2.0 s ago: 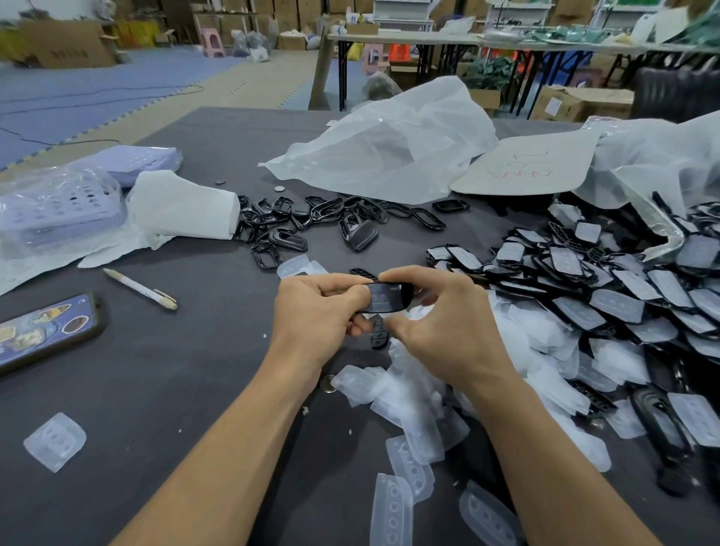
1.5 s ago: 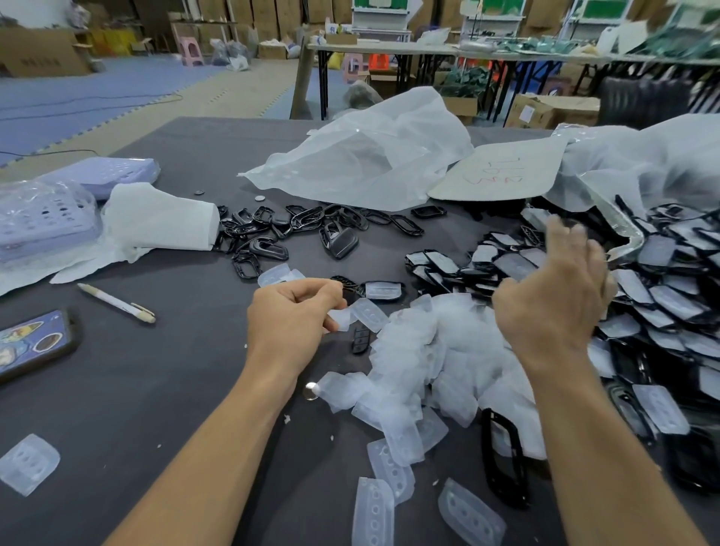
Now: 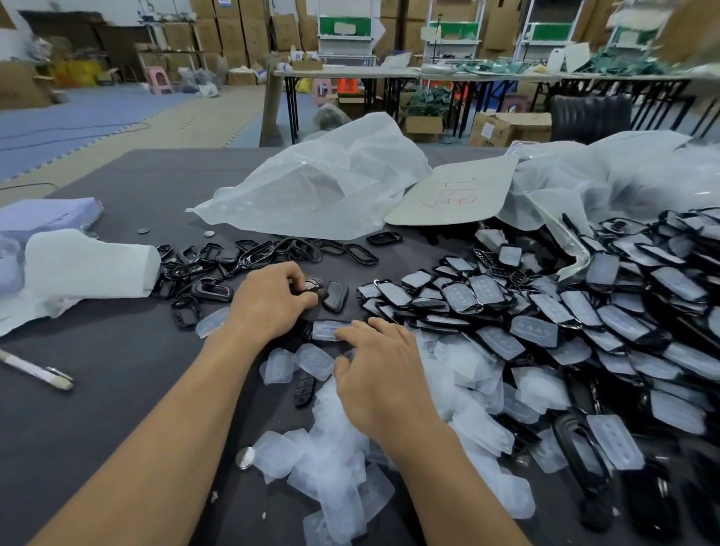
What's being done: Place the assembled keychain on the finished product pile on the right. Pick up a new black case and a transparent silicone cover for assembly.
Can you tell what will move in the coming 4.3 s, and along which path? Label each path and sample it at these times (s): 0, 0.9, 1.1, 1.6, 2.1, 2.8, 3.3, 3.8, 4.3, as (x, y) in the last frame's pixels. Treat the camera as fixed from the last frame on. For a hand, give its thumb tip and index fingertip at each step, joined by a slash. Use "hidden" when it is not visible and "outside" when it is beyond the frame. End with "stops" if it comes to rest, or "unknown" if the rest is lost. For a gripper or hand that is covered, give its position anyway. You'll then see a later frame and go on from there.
glossy black key case frame: (308, 286) (327, 329) (333, 331) (336, 334) (330, 330) (279, 357) (246, 345) (253, 335) (302, 332)
handful of black button inserts: hidden hidden hidden hidden (536, 204) (322, 333) (287, 336) stops
left hand: (314, 297)/(299, 294) (333, 329)/(334, 326) (339, 329)/(341, 327) (338, 333)/(347, 330) (335, 326)/(341, 332) (261, 319)/(285, 358) (239, 328)/(243, 338) (276, 336)/(276, 322) (311, 344)/(325, 329)
right hand: (342, 349)/(332, 323) (537, 258)/(541, 268) (529, 264)/(537, 267) (543, 264)/(528, 255) (548, 220)/(534, 216) (340, 292)/(317, 302) (338, 335)/(329, 322) (372, 315)/(352, 320) (361, 312)/(346, 307)

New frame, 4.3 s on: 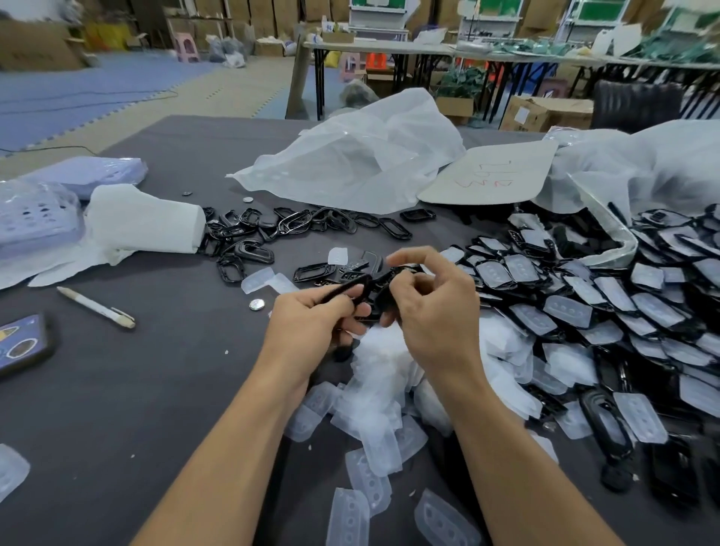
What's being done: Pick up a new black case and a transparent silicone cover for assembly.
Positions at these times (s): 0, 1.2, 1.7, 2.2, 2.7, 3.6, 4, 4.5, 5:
glossy black key case frame: (344, 292) (317, 278) (355, 300) (358, 292) (365, 288) (365, 308) (340, 288) (358, 293) (359, 296)
black button insert: (388, 284) (360, 363) (368, 287) (371, 283) (373, 287) (377, 284) (358, 282) (365, 288) (358, 290)
left hand: (350, 305)/(365, 292) (302, 291)/(306, 284) (329, 298)/(339, 281) (336, 295)/(344, 272) (347, 312)/(358, 275) (357, 312)/(366, 290) (352, 311)/(341, 287) (369, 318)/(369, 273) (362, 298)/(380, 286)
right hand: (402, 276)/(389, 270) (350, 380)/(345, 364) (381, 284)/(377, 278) (379, 283)/(385, 281) (382, 283)/(386, 282) (390, 281)/(390, 280) (379, 287)/(377, 290) (387, 281)/(390, 305) (376, 287)/(386, 311)

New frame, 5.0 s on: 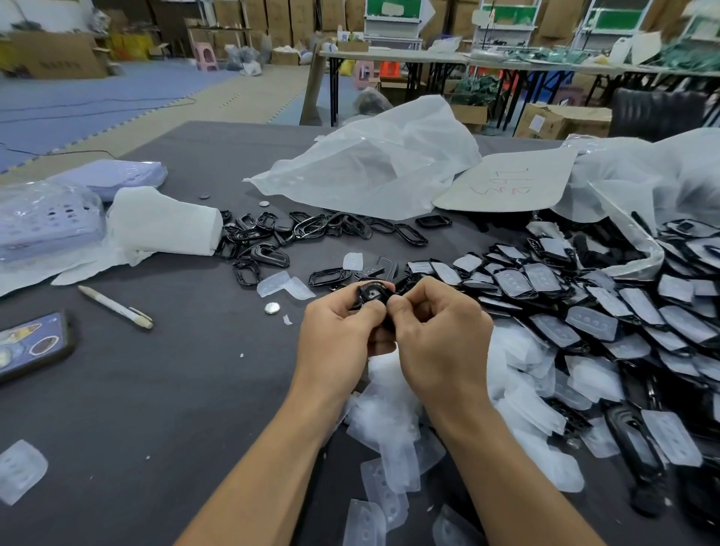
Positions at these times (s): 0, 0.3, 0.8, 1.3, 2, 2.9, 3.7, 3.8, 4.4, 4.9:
glossy black key case frame: (376, 302) (372, 301) (361, 298) (323, 293) (344, 293) (349, 300) (355, 301) (358, 303) (364, 302) (375, 308)
black button insert: (376, 296) (371, 294) (361, 290) (321, 288) (345, 284) (346, 294) (353, 291) (354, 291) hidden hidden
transparent silicone cover: hidden hidden hidden hidden (367, 300) (376, 302) (374, 290) (372, 292) (376, 299) (380, 316)
left hand: (379, 304)/(398, 292) (372, 301)/(393, 290) (361, 298)/(377, 306) (320, 292)/(330, 285) (346, 293)/(363, 287) (345, 298)/(363, 292) (358, 302)/(372, 302) (366, 300)/(375, 298) (365, 298)/(374, 290) (370, 307)/(387, 291)
right hand: (394, 293)/(404, 317) (382, 292)/(390, 308) (374, 297)/(370, 320) (367, 329)/(365, 331) (388, 298)/(384, 305) (389, 301)/(383, 297) (384, 310)/(390, 300) (385, 304)/(387, 301) (375, 298)/(369, 315) (393, 299)/(395, 297)

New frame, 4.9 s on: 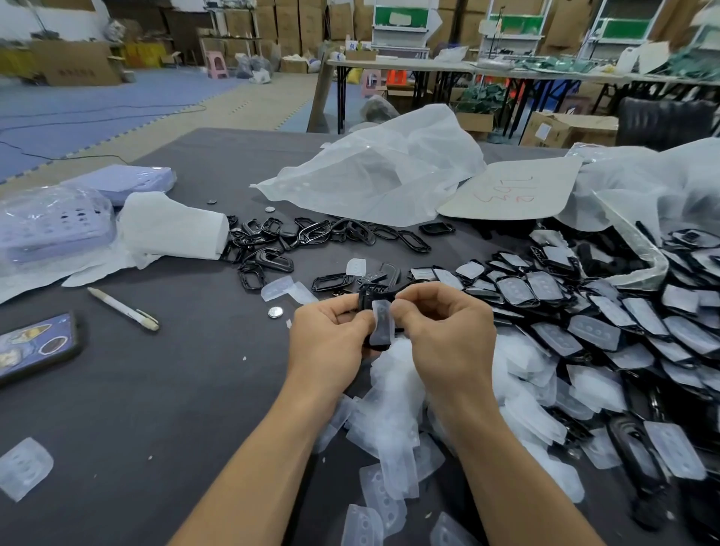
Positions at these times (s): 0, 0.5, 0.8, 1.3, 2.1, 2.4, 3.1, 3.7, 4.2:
glossy black key case frame: (376, 314) (373, 316) (376, 318) (390, 321) (389, 318) (383, 322) (375, 315) (383, 310) (387, 315)
transparent silicone cover: (381, 322) (384, 307) (384, 318) (391, 314) (389, 316) (383, 323) (376, 315) (384, 311) (387, 316)
left hand: (372, 312)/(388, 297) (367, 316)/(386, 298) (378, 308)/(388, 298) (386, 326)/(404, 311) (382, 316)/(400, 315) (377, 306)/(384, 310) (364, 308)/(371, 301) (365, 308)/(365, 300) (373, 321)/(381, 309)
right hand: (394, 306)/(396, 303) (390, 301)/(392, 306) (388, 312)/(388, 319) (394, 304)/(398, 319) (391, 295)/(401, 316) (386, 303)/(393, 318) (383, 316)/(377, 314) (397, 309)/(384, 297) (402, 312)/(385, 301)

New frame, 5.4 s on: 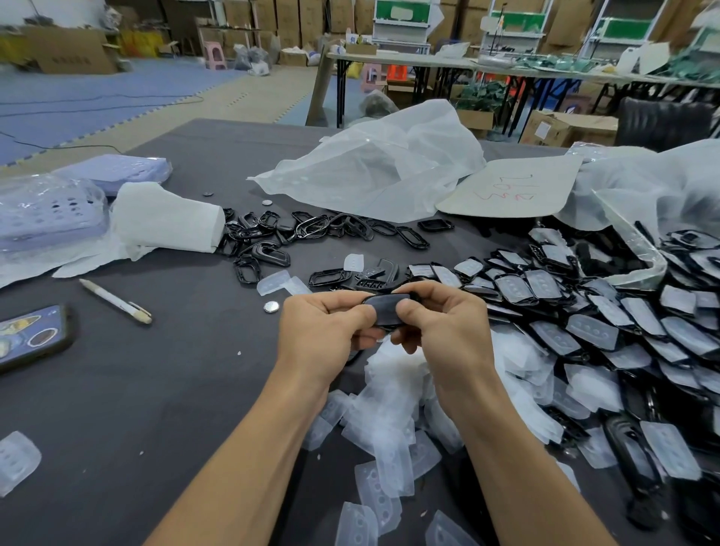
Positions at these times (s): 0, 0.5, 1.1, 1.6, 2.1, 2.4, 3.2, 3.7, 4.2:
left hand: (368, 313)/(377, 301) (376, 300)/(387, 302) (366, 310)/(391, 306) (368, 321)/(388, 304) (374, 323)/(392, 305) (376, 323)/(394, 308) (373, 306)/(384, 305) (379, 305)/(382, 294) (372, 305)/(378, 296)
right hand: (400, 305)/(394, 301) (391, 302)/(386, 308) (404, 303)/(402, 304) (396, 316)/(396, 299) (401, 299)/(398, 302) (409, 292)/(399, 300) (399, 316)/(389, 306) (395, 307)/(389, 312) (388, 326)/(381, 306)

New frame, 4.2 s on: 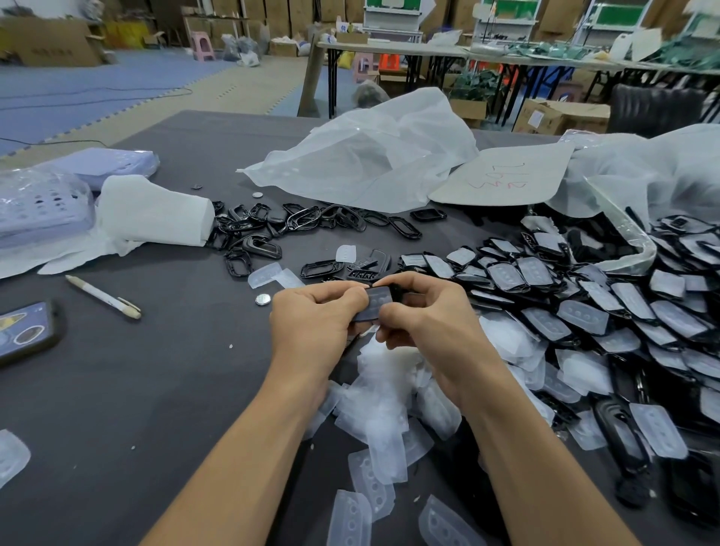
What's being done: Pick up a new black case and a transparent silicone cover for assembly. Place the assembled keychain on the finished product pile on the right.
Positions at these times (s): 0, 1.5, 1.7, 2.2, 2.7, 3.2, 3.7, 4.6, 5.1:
black button insert: hidden (384, 313) (384, 313) (381, 312) (407, 288) (410, 283) (410, 285) (381, 286) (376, 280)
glossy black key case frame: hidden hidden hidden hidden hidden hidden hidden (344, 311) (355, 288)
bunch of black case frames: (324, 216) (324, 216) (324, 216) (324, 216) (324, 216) (342, 215) (320, 218) (299, 224) (299, 224)
left hand: (365, 295)/(370, 286) (351, 287)/(354, 280) (346, 304)/(363, 276) (337, 303)/(355, 293) (373, 294)/(380, 301) (348, 232)/(347, 204) (335, 240)/(332, 240) (334, 294)/(346, 288) (344, 298)/(367, 273)
right hand: (380, 316)/(373, 295) (530, 275)/(567, 227) (460, 294)/(457, 252) (384, 310)/(374, 296) (434, 270)/(426, 281) (409, 287)/(411, 284) (402, 290)/(402, 285) (378, 294)/(383, 285) (386, 284)/(382, 287)

